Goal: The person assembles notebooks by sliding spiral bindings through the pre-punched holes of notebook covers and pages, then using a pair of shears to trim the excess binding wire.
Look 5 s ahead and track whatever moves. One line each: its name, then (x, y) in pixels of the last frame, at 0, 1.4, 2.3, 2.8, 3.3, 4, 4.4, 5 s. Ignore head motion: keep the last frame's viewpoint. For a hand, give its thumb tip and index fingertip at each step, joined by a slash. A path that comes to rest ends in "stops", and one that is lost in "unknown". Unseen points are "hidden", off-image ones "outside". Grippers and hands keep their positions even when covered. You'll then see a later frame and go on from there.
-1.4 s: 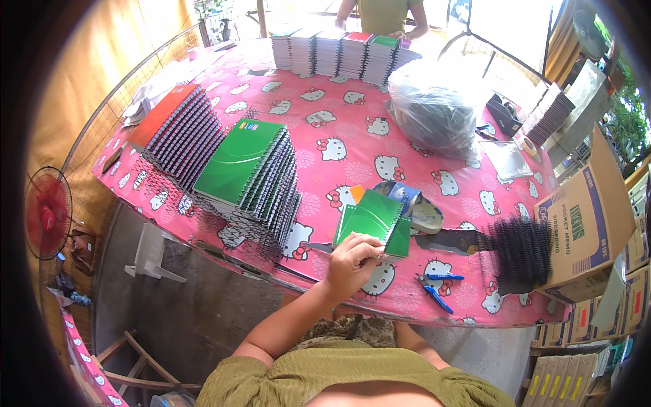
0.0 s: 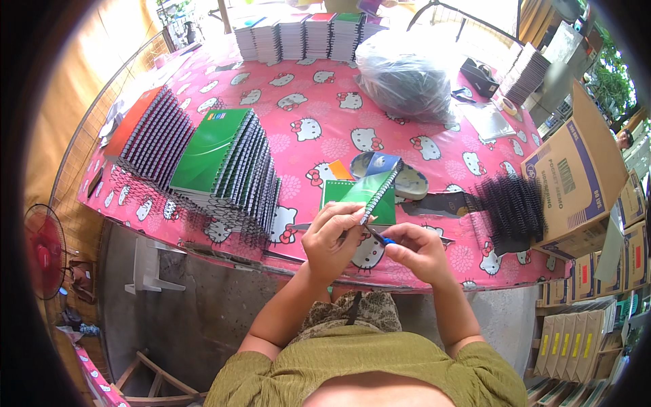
blue-handled cutters: (384, 240) (428, 257) stops
blue slide sandal: (391, 175) (391, 175) (391, 175) (391, 175) (391, 175) (391, 175) (389, 174) (410, 179)
green notebook: (370, 195) (207, 145) stops
green notebook: (346, 197) (362, 199) (375, 199) (368, 199) (367, 202) (372, 203) (370, 201) (377, 206)
black spiral coil: hidden hidden (431, 210) (423, 210) (412, 208) (414, 208) stops
left hand: (361, 218)/(362, 214) (372, 188)/(370, 177) (387, 207)/(387, 199) (387, 207)/(389, 200) (379, 207)/(376, 194) (379, 207)/(379, 196) (382, 211)/(380, 200) (386, 210)/(376, 193)
right hand: (386, 248)/(384, 237) (449, 202)/(453, 199) (408, 211)/(411, 197) (404, 210)/(404, 199) (397, 208)/(405, 199) (393, 206)/(402, 204) (407, 186)/(412, 177) (424, 197)/(418, 178)

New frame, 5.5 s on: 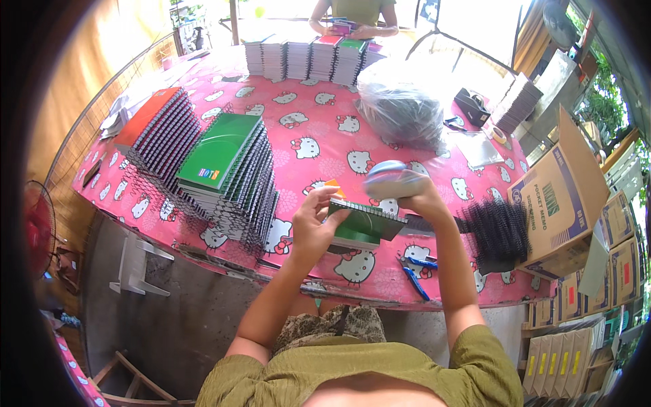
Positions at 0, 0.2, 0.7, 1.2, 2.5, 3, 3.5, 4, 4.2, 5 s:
blue-handled cutters: (415, 272) (415, 272) (408, 268) (378, 264) (417, 270) stops
blue slide sandal: (394, 181) (372, 184) (388, 198) stops
green notebook: (366, 221) (366, 220) (354, 194) (352, 218) (223, 149) (216, 151) stops
green notebook: (354, 237) (354, 237) (354, 237) (354, 237) (354, 237) (354, 237) (363, 213) stops
black spiral coil: (381, 214) (368, 210) (360, 193) (368, 224) (240, 165) (238, 155) stops
black spiral coil: hidden hidden hidden hidden hidden hidden (449, 216) (417, 224) (417, 224) (396, 219)
left hand: (348, 212)/(341, 192) (335, 213)/(332, 195) (354, 219)/(345, 211) (354, 248)/(352, 243) (175, 162)/(184, 159) (336, 219)/(335, 198) (364, 209)/(361, 199) (377, 223)/(367, 211) (379, 220)/(367, 213) (373, 220)/(369, 211)
right hand: (398, 204)/(390, 185) (393, 197)/(387, 174) (403, 275)/(421, 248) (370, 275)/(380, 254) (244, 111)/(249, 107) (465, 220)/(478, 216) (459, 214)/(461, 203) (400, 225)/(404, 214) (397, 225)/(396, 218) (383, 219)/(391, 214)

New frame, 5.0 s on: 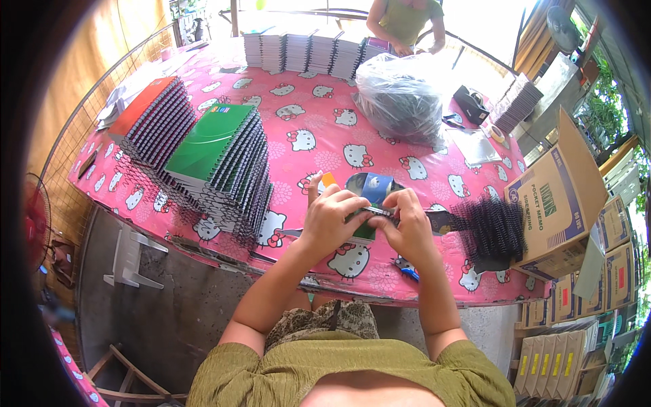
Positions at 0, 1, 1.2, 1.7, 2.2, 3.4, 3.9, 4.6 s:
blue-handled cutters: (407, 269) (407, 269) (407, 269) (407, 269) (407, 269) (365, 266) (404, 260) (404, 260)
blue slide sandal: (377, 190) (450, 194) (443, 190) (387, 178) (359, 172) (383, 185) stops
green notebook: (359, 213) (363, 214) (364, 212) (356, 210) (357, 205) (352, 217) (208, 142) (206, 139)
green notebook: (363, 232) (363, 232) (363, 232) (363, 232) (363, 232) (363, 232) (363, 232) (347, 202)
black spiral coil: (392, 215) (404, 220) (402, 219) (366, 202) (358, 195) (366, 218) (187, 127) (183, 133)
left hand: (367, 215)/(364, 206) (369, 217)/(358, 203) (368, 217)/(358, 198) (340, 199)/(328, 177) (326, 199)/(322, 182) (341, 238)/(338, 237) (165, 144)/(160, 153) (353, 200)/(355, 191)
right hand: (378, 213)/(386, 209) (407, 204)/(405, 187) (403, 205)/(402, 191) (381, 194)/(374, 177) (378, 189)/(380, 167) (378, 261)/(362, 266) (418, 240)/(437, 224) (434, 216)/(433, 206)

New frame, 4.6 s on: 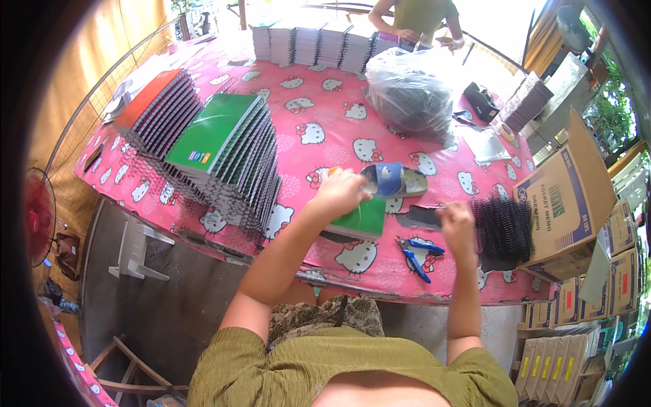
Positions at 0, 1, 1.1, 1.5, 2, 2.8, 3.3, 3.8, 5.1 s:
blue slide sandal: (394, 181) (394, 181) (394, 181) (394, 181) (391, 180) (400, 181) (399, 165) (390, 184) (390, 184)
green notebook: (356, 197) (369, 205) (368, 205) (365, 207) (369, 210) (370, 209) (361, 206) (365, 197) (347, 200)
black spiral coil: (435, 209) (416, 211) (416, 210) (409, 209) (413, 216) (400, 212) (373, 196) (367, 187) (349, 188)
left hand: (363, 195)/(364, 186) (377, 205)/(371, 196) (376, 207)/(371, 197) (374, 208)/(372, 198) (374, 211)/(372, 198) (373, 206)/(365, 177) (347, 194)/(335, 167) (360, 189)/(350, 181) (350, 195)/(340, 178)
right hand: (443, 213)/(443, 203) (392, 213)/(395, 201) (390, 211)/(396, 200) (382, 207)/(391, 203) (405, 191)/(406, 180) (411, 197)/(409, 178) (393, 185)/(389, 166) (374, 176)/(407, 134) (353, 216)/(359, 191)

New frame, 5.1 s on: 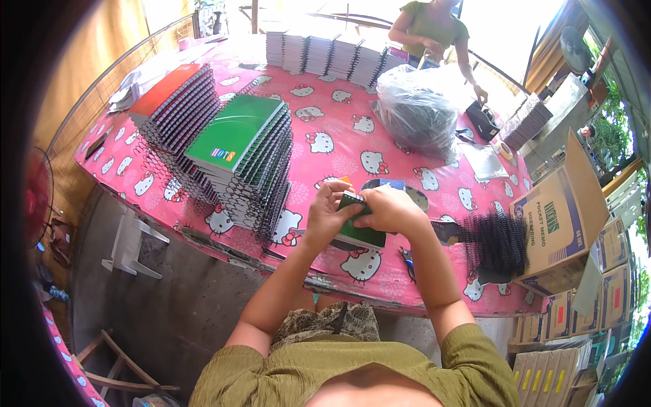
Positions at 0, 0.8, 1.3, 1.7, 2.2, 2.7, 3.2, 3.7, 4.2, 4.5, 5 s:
blue-handled cutters: (409, 263) (409, 263) (388, 259) (383, 258) (414, 256) (442, 258) stops
green notebook: (354, 209) (372, 204) (360, 215) (361, 214) (363, 219) (232, 127) stops
green notebook: (361, 235) (361, 235) (361, 235) (361, 235) (361, 235) (361, 235) (361, 235) (361, 215) stops
black spiral coil: (356, 197) (380, 196) (373, 221) (374, 220) (380, 221) (247, 141) (260, 134) stops
left hand: (356, 205)/(346, 188) (365, 204)/(354, 198) (363, 242)/(358, 237) (361, 243)/(360, 238) (368, 241)/(369, 230) (153, 150)/(185, 129) (113, 263)/(116, 206) (341, 212)/(341, 178) (371, 216)/(373, 209) stops
right hand: (358, 225)/(365, 201) (400, 268)/(422, 237) (385, 272)/(395, 249) (383, 271)/(381, 257) (410, 259)/(416, 233) (265, 97)/(275, 80) (371, 193)/(394, 178) (379, 221)/(386, 219) (450, 221)/(457, 218) (463, 214)/(465, 208) (390, 225)/(394, 215)

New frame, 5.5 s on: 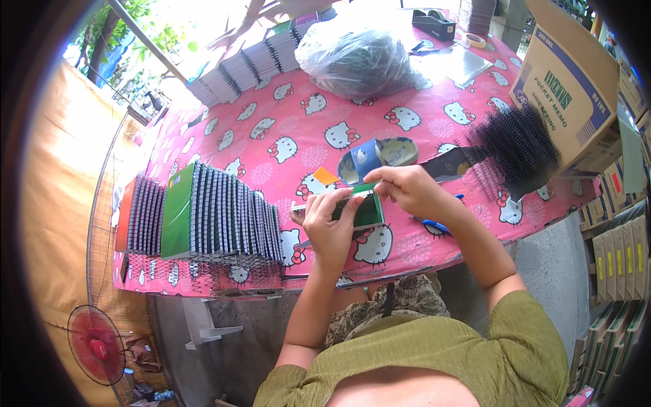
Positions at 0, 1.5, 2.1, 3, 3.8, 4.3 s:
blue-handled cutters: (437, 221) (437, 221) (437, 221) (437, 221) (437, 221) (399, 242)
blue slide sandal: (376, 160) (376, 160) (374, 162) (399, 148) (371, 156) (371, 156)
green notebook: (336, 206) (337, 204) (343, 203) (350, 202) (348, 198) (341, 206)
black spiral coil: (392, 189) (384, 191) (396, 189) (379, 188) (347, 187) (358, 205)
left hand: (357, 199)/(347, 191) (352, 201)/(344, 179) (356, 205)/(343, 182) (355, 200)/(328, 189) (321, 203)/(311, 194) (360, 228)/(348, 226)
right hand: (376, 196)/(374, 188) (364, 194)/(367, 184) (388, 162)/(387, 150) (397, 172)/(374, 152) (402, 160)/(396, 132) (404, 255)/(404, 226)

